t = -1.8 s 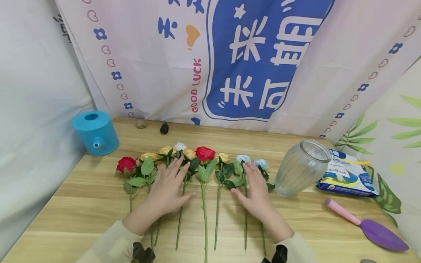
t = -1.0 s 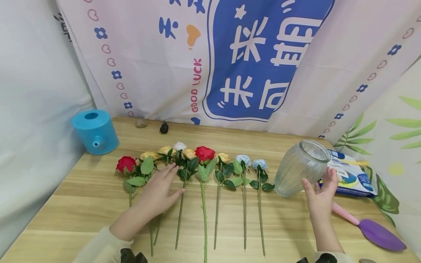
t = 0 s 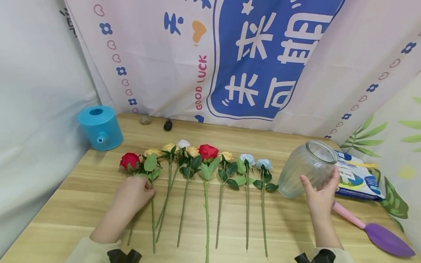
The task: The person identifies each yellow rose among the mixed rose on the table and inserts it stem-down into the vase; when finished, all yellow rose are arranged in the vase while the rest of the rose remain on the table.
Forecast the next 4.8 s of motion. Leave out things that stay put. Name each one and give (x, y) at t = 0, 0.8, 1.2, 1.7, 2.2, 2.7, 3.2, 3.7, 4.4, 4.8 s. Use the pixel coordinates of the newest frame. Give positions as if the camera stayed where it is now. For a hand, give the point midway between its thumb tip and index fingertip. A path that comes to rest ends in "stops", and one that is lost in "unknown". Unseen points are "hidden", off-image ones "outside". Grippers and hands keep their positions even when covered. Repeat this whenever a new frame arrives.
yellow rose: (153, 153) (153, 147) (154, 119) (204, 92) (212, 76) (245, 88) (273, 97) (289, 103) (302, 107) (313, 121)
left hand: (148, 190) (146, 184) (151, 165) (200, 144) (241, 122) (283, 118) (296, 132) (302, 140) (307, 144) (304, 143)

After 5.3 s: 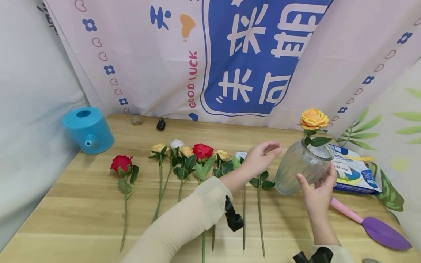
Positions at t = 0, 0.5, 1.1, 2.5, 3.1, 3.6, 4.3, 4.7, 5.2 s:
yellow rose: (159, 148) (159, 148) (159, 148) (160, 136) (170, 99) (194, 76) (244, 75) (260, 83) (275, 96)
left hand: (274, 145) (200, 143) (151, 175) (156, 167) (183, 140) (225, 125) (276, 115) (286, 122) (295, 132)

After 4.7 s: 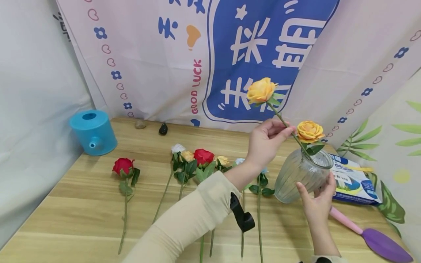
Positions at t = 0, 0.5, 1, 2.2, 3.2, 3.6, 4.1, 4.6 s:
yellow rose: (261, 91) (275, 103) (290, 105) (316, 146) stops
yellow rose: (187, 156) (187, 156) (187, 156) (187, 156) (187, 156) (187, 156) (187, 156) (180, 132)
left hand: (286, 129) (295, 139) (299, 144) (284, 148) (174, 178) (178, 184) (180, 187) (181, 166)

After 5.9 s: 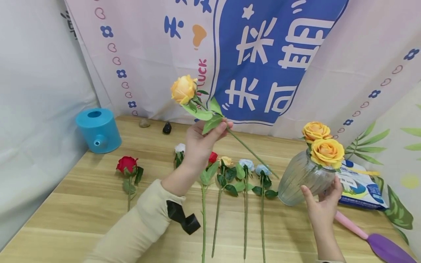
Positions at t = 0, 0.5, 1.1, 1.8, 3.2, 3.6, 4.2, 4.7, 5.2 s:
yellow rose: (184, 89) (221, 103) (257, 106) (293, 111) (321, 134) stops
left hand: (220, 122) (257, 123) (283, 129) (303, 141) (269, 147) (217, 149) (214, 189) (216, 190) (218, 193)

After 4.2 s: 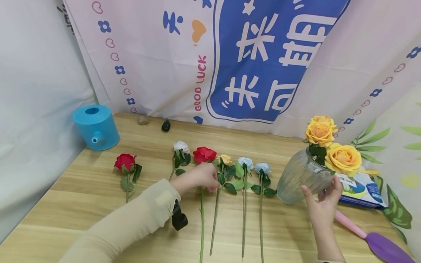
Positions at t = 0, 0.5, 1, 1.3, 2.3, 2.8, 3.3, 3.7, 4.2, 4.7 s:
yellow rose: (225, 159) (225, 159) (225, 160) (230, 157) (241, 84) (261, 90) (279, 111) (304, 115) (317, 121) (321, 128)
left hand: (213, 187) (215, 189) (217, 192) (221, 188) (271, 119) (285, 125) (297, 142) (306, 148) (311, 152) (308, 150)

